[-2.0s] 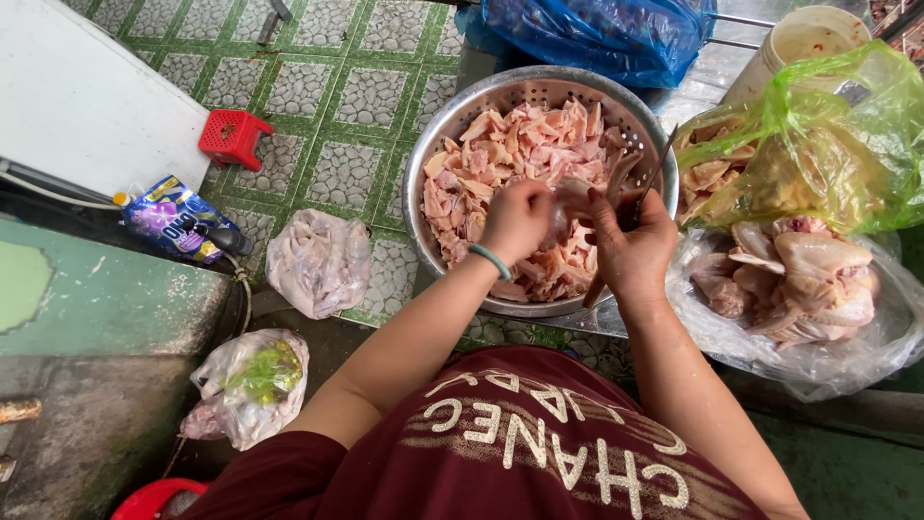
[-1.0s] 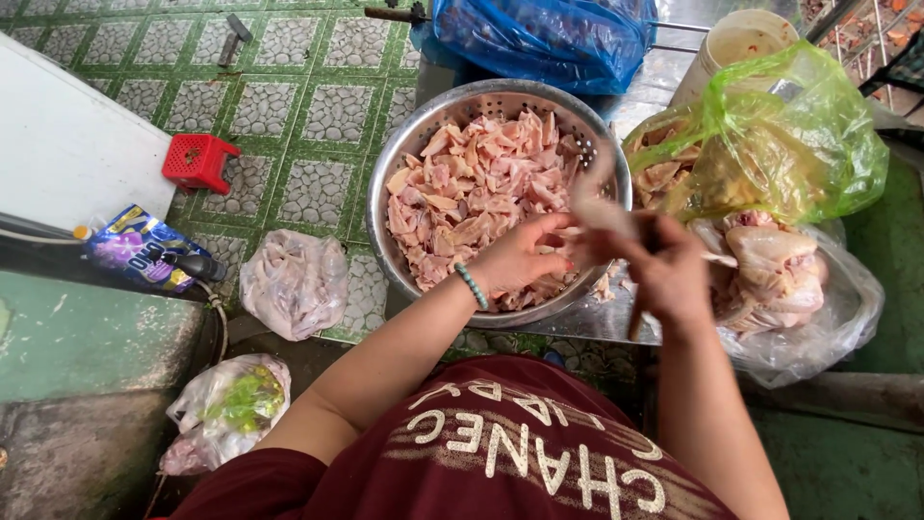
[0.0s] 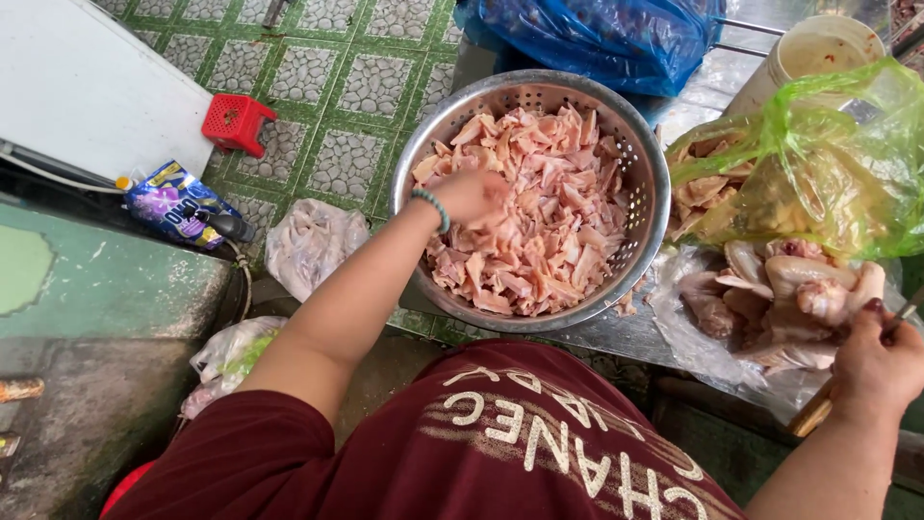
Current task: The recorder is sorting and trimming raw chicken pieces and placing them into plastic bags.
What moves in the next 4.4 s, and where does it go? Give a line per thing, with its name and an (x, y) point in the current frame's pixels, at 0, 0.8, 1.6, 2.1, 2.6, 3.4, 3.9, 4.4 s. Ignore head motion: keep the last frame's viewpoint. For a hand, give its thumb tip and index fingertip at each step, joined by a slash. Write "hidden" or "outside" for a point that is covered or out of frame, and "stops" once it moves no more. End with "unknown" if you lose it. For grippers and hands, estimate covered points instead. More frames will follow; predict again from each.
knife with wooden handle: (855, 368) (631, 316) (642, 290) (639, 288) (642, 284) (636, 258) (601, 260) (598, 258)
raw chicken piece with skin: hidden hidden hidden hidden hidden (527, 174) (513, 188) (538, 202)
left hand: (501, 208)/(508, 198) (532, 230)/(531, 194) (534, 133)/(502, 159) (528, 199)/(513, 166) (479, 176)/(483, 160) (511, 172)/(524, 157) (480, 167)/(501, 160) (508, 192)/(522, 174)
right hand: (866, 306)/(858, 317) (611, 263)/(624, 276) (624, 260)/(647, 265) (625, 257)/(646, 259) (627, 254)/(646, 258) (597, 235)/(646, 206) (576, 220)/(581, 204) (580, 234)/(582, 236)

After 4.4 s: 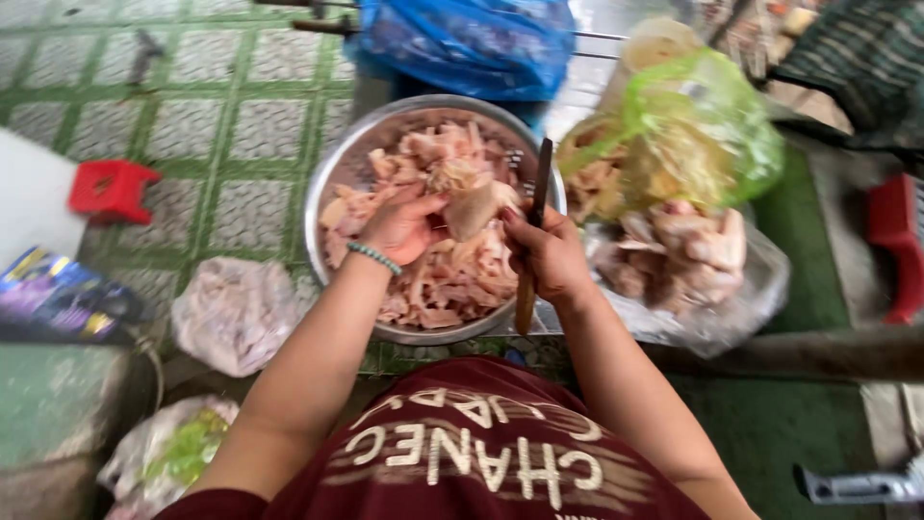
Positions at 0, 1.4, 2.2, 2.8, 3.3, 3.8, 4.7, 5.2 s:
knife with wooden handle: (534, 235) (709, 269) (705, 271) (665, 280) (678, 148) (699, 102) (784, 250) (608, 299)
green plastic bag of chicken: (671, 142) (701, 136) (696, 91) (661, 116) (651, 113) (639, 121) (659, 134) (656, 133)
left hand: (442, 197)/(450, 179) (603, 163)/(600, 147) outside (575, 30)/(575, 21) (563, 55)/(563, 71) (568, 79)/(568, 90) (527, 123)/(510, 112) (426, 282)/(398, 199)
right hand: (514, 218)/(517, 219) (693, 261)/(711, 279) (691, 271)/(708, 282) (656, 281)/(678, 293) (656, 122)/(660, 104) (683, 58)/(677, 76) (774, 193)/(794, 195) (579, 279)/(600, 262)

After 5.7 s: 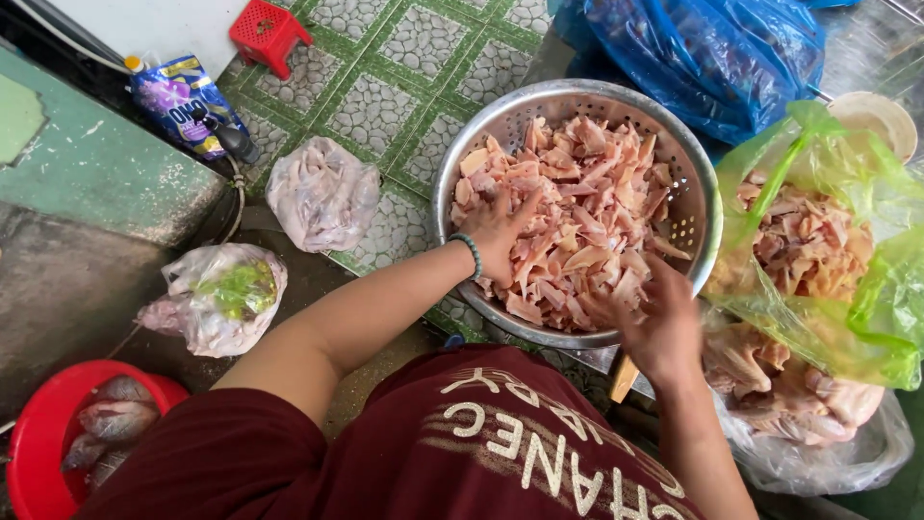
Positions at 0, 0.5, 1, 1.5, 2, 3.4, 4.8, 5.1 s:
green plastic bag of chicken: (816, 246) (816, 246) (816, 246) (816, 246) (816, 246) (889, 191) outside outside
white plastic tub: (869, 126) (869, 126) (869, 126) (869, 126) (869, 126) outside hidden hidden
handful of chopped chicken: (570, 238) (577, 220) (612, 186) outside (796, 223) (829, 206) hidden hidden
left hand: (500, 292)/(539, 188) (541, 252)/(551, 162) (584, 223)/(621, 119) (888, 198)/outside (759, 230)/(792, 168) (733, 222)/(734, 216) unknown
right hand: (607, 306)/(650, 255) (563, 262)/(611, 197) (597, 226)/(619, 159) (900, 232)/outside (793, 237)/(831, 213) outside outside outside

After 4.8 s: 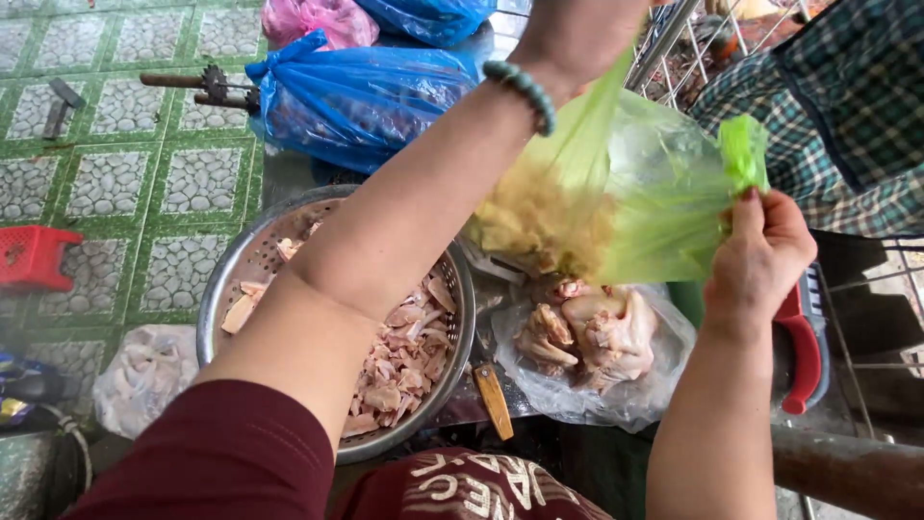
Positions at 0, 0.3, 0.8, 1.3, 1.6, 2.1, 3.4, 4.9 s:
steel colander of chopped chicken: (338, 324) (338, 324) (338, 324) (338, 324) (364, 300) (361, 279) (365, 238) (393, 285)
green plastic bag of chicken: (599, 195) (599, 190) (593, 176) (598, 188) stops
right hand: (742, 190)/(727, 201) (778, 166)/(756, 168) (823, 44)/(793, 65) unknown

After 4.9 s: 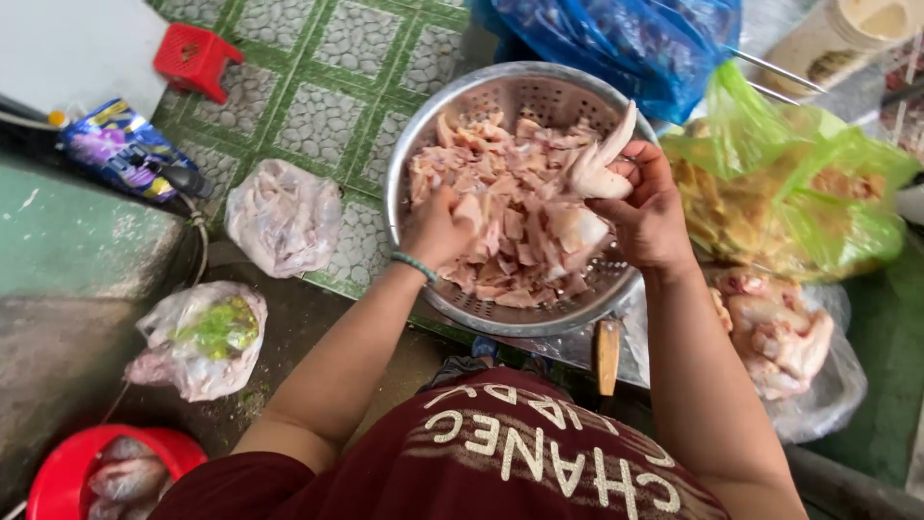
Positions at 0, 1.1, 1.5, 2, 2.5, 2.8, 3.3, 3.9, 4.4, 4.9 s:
clear plastic bag of chicken wings: (772, 347) (772, 347) (750, 366) (809, 375) (807, 368) (784, 358) (757, 349) (782, 353) (785, 352) (784, 366)
raw chicken wing: (601, 163) (836, 369) (838, 371) (780, 350) (716, 318) stops
left hand: (471, 231)/(462, 220) (791, 295)/(789, 304) (707, 306)/(695, 273) (771, 292)/(765, 290) (722, 269)/(728, 258) (733, 295)/(707, 278) (730, 230)/(726, 235) (770, 219)/(759, 221) (829, 233)/(809, 229) (776, 288)/(773, 264)
right hand: (587, 204)/(612, 155) (886, 374)/(923, 352) (871, 377)/(923, 374) (774, 359)/(831, 338) (698, 335)/(724, 295) (781, 341)/(809, 322) (878, 393)/(874, 389) (919, 413)/outside (747, 417)/(739, 429) (778, 446)/(777, 439)

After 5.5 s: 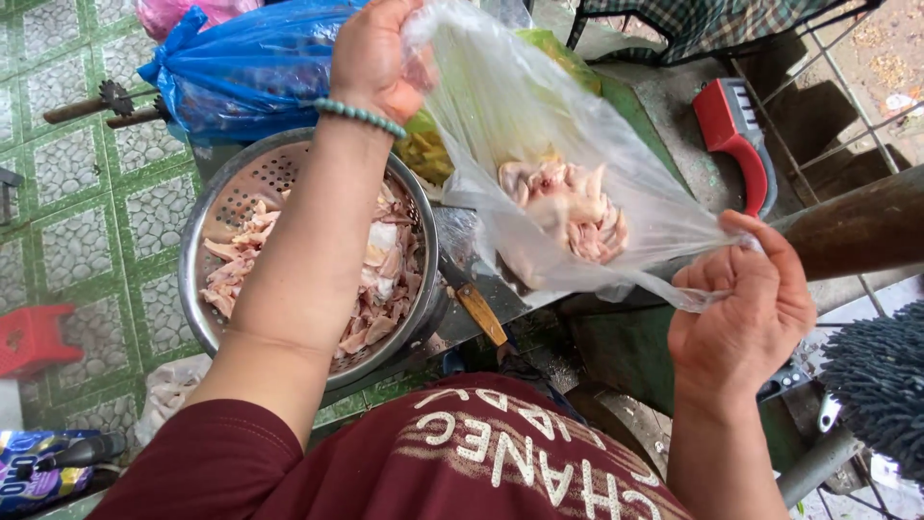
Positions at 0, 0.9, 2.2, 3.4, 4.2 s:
clear plastic bag of chicken wings: (556, 202) (536, 200) (542, 212) stops
left hand: outside (363, 95)/(369, 110) (266, 251)/(191, 175) (228, 346)/(154, 298) (252, 362)/(198, 331)
right hand: (746, 247)/(731, 230) (677, 152)/(671, 148) (317, 241)/(305, 148) (262, 309)/(233, 225) (297, 306)/(282, 228)

